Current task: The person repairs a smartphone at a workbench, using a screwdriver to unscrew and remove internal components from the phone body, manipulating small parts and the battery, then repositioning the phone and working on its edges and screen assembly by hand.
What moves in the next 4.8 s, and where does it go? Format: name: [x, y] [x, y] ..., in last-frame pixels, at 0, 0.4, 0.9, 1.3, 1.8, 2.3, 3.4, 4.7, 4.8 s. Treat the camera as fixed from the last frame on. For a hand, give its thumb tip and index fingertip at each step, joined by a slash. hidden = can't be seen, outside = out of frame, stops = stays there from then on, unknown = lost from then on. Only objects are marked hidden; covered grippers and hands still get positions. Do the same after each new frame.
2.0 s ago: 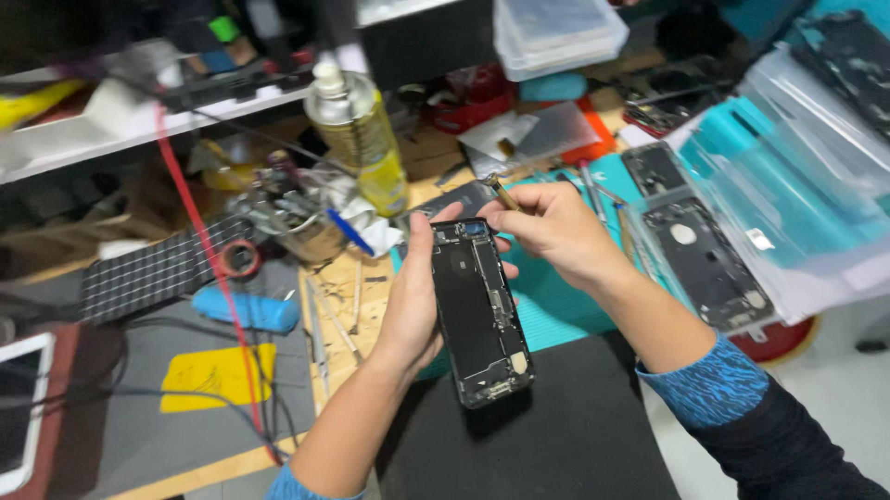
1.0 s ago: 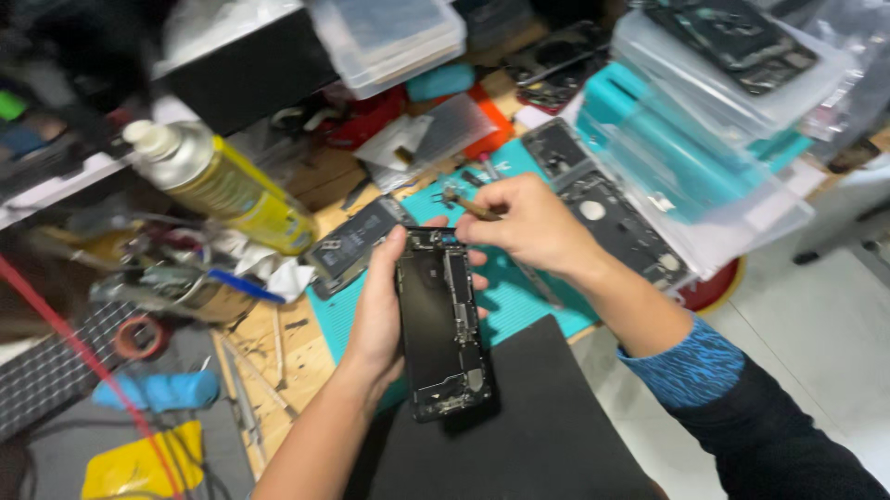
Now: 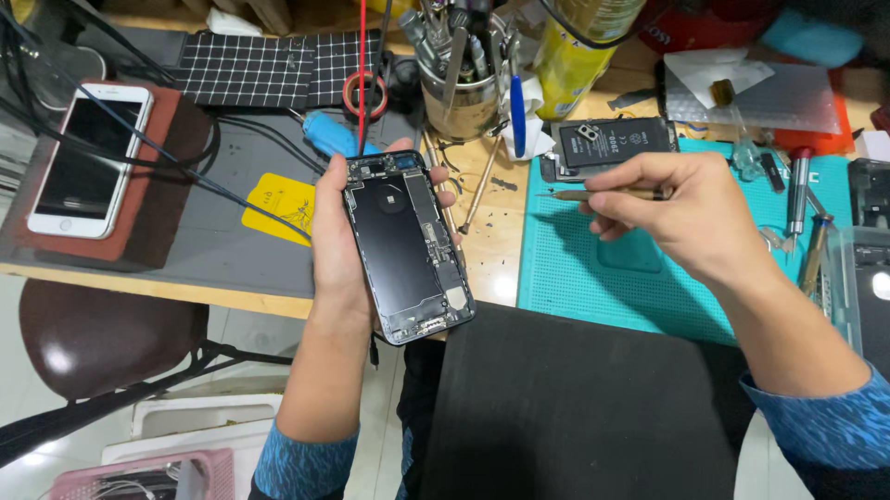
opened black phone body: [406, 246] [388, 237] [367, 229] [365, 230] [376, 225] [462, 225] [513, 233] [559, 269] [559, 269]
brass precision screwdriver: [609, 194] [598, 224] [533, 229] [518, 193] [608, 214] [685, 209] [676, 220] [653, 239] [642, 244]
left hand: [336, 160]/[410, 142] [320, 151]/[394, 137] [299, 145]/[376, 132] [295, 145]/[374, 131] [304, 146]/[378, 135] [405, 180]/[456, 160] [465, 232]/[478, 206] [536, 249]/[522, 219] [559, 254]/[547, 222]
right hand: [603, 196]/[591, 185] [589, 235]/[578, 222] [522, 237]/[516, 222] [501, 196]/[497, 177] [623, 217]/[594, 202] [680, 215]/[676, 205] [658, 221]/[657, 208] [637, 246]/[624, 226] [630, 250]/[618, 228]

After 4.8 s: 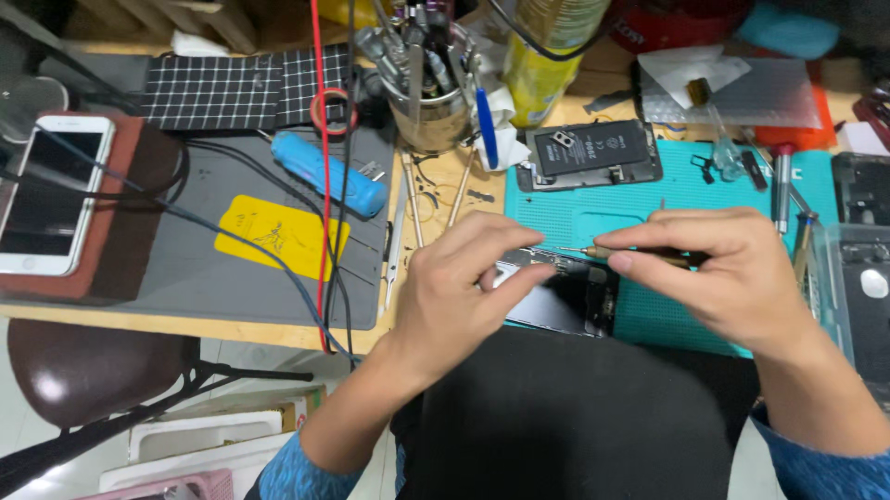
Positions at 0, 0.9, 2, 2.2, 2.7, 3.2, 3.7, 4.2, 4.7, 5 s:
brass precision screwdriver: [633, 256] [631, 271] [626, 275] [626, 266] [541, 247] [566, 238] [577, 243] [600, 250] [592, 261] [592, 264]
left hand: [545, 272]/[532, 239] [544, 271]/[543, 259] [540, 274]/[542, 257] [461, 230]/[459, 199] [460, 252]/[458, 234] [494, 240]/[490, 235] [462, 197]/[467, 196] [492, 217]/[489, 191] [509, 235]/[509, 206] [510, 238]/[509, 212]
right hand: [621, 262]/[607, 239] [617, 287]/[606, 253] [611, 287]/[598, 256] [599, 274]/[588, 247] [538, 256]/[539, 242] [565, 244]/[569, 234] [569, 253]/[569, 236] [585, 259]/[583, 239] [579, 274]/[574, 251] [576, 277]/[568, 257]

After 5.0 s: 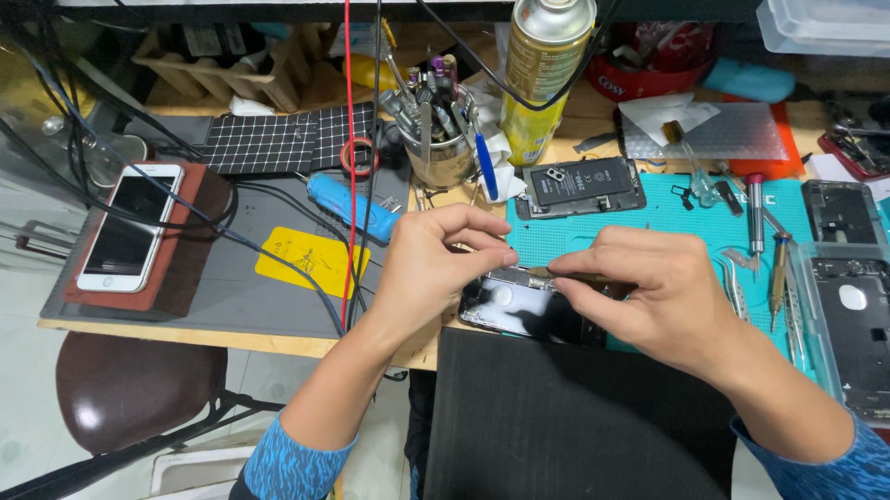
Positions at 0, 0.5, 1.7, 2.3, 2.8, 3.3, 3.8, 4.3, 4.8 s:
brass precision screwdriver: [577, 275] [573, 279] [532, 272] [519, 269] [516, 269] [535, 268] [553, 270] [553, 254] [522, 245]
left hand: [507, 256]/[507, 234] [505, 259]/[504, 238] [494, 259]/[489, 234] [488, 251]/[485, 231] [485, 251]/[485, 232] [464, 242]/[464, 225] [463, 241]/[466, 231] [483, 258]/[483, 233] [487, 262]/[483, 226]
right hand: [564, 287]/[556, 269] [562, 288]/[550, 271] [528, 282]/[529, 267] [518, 276]/[526, 266] [514, 277]/[524, 268] [534, 273]/[539, 264] [549, 272]/[552, 269] [554, 263]/[557, 265] [507, 267]/[514, 265]

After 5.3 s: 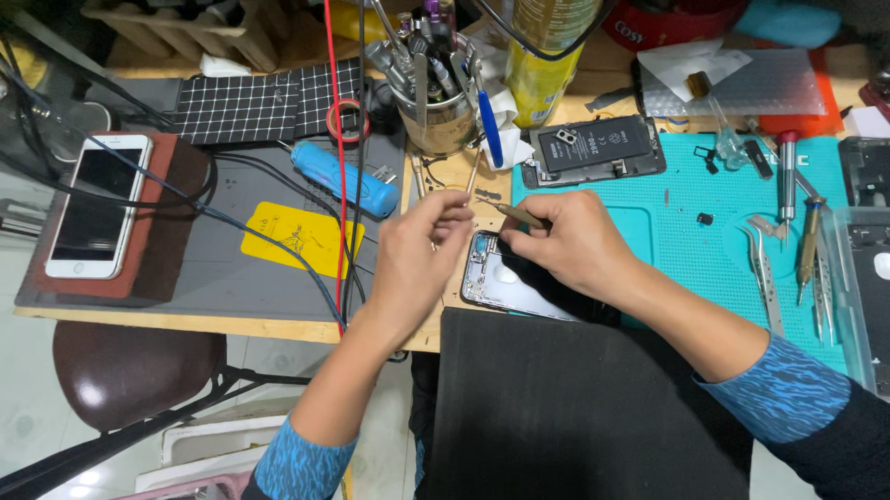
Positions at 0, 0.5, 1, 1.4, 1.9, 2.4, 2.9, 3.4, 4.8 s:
brass precision screwdriver: [519, 214] [506, 223] [499, 223] [495, 221] [504, 211] [503, 207] [503, 207] [531, 206] [623, 246]
left hand: [471, 225]/[467, 197] [462, 235]/[462, 213] [463, 236]/[460, 210] [472, 234]/[472, 203] [474, 230]/[468, 197] [472, 231]/[467, 196] [473, 229]/[466, 195] [478, 215]/[471, 186] [528, 244]/[534, 230]
right hand: [508, 236]/[522, 236] [499, 241]/[502, 236] [496, 245]/[497, 235] [495, 243]/[500, 235] [500, 240]/[505, 231] [492, 230]/[508, 229] [494, 232]/[504, 227] [518, 223]/[521, 226] [610, 258]/[604, 233]

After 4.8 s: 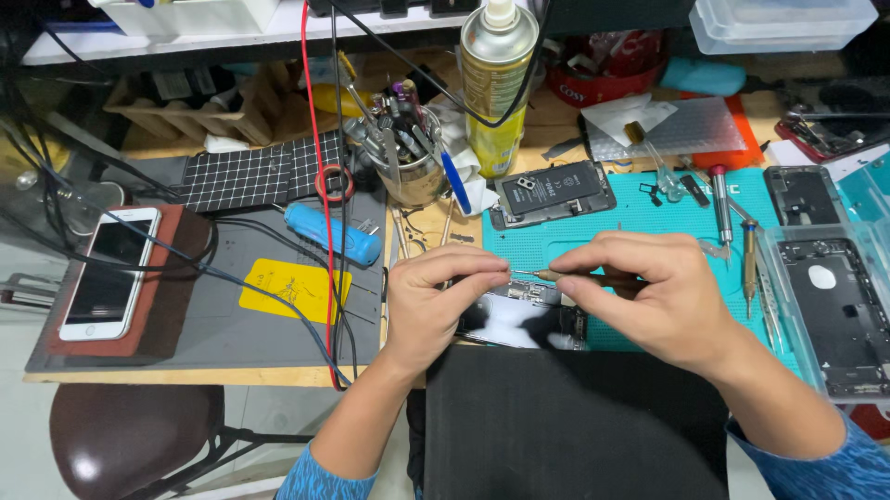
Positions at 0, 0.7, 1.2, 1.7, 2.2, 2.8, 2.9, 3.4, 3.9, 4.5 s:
brass precision screwdriver: [577, 276] [578, 281] [579, 281] [583, 270] [499, 277] [488, 279] stops
left hand: [496, 280]/[500, 268] [499, 284]/[501, 272] [499, 285]/[501, 273] [456, 266]/[455, 242] [441, 283]/[437, 261] stops
right hand: [567, 287]/[560, 266] [562, 293]/[555, 274] [560, 291]/[553, 273] [569, 279]/[560, 261] [498, 285]/[498, 274] [488, 285]/[488, 276] [488, 285]/[488, 276] [488, 285]/[486, 276] [487, 284]/[487, 276] [483, 288]/[481, 272]

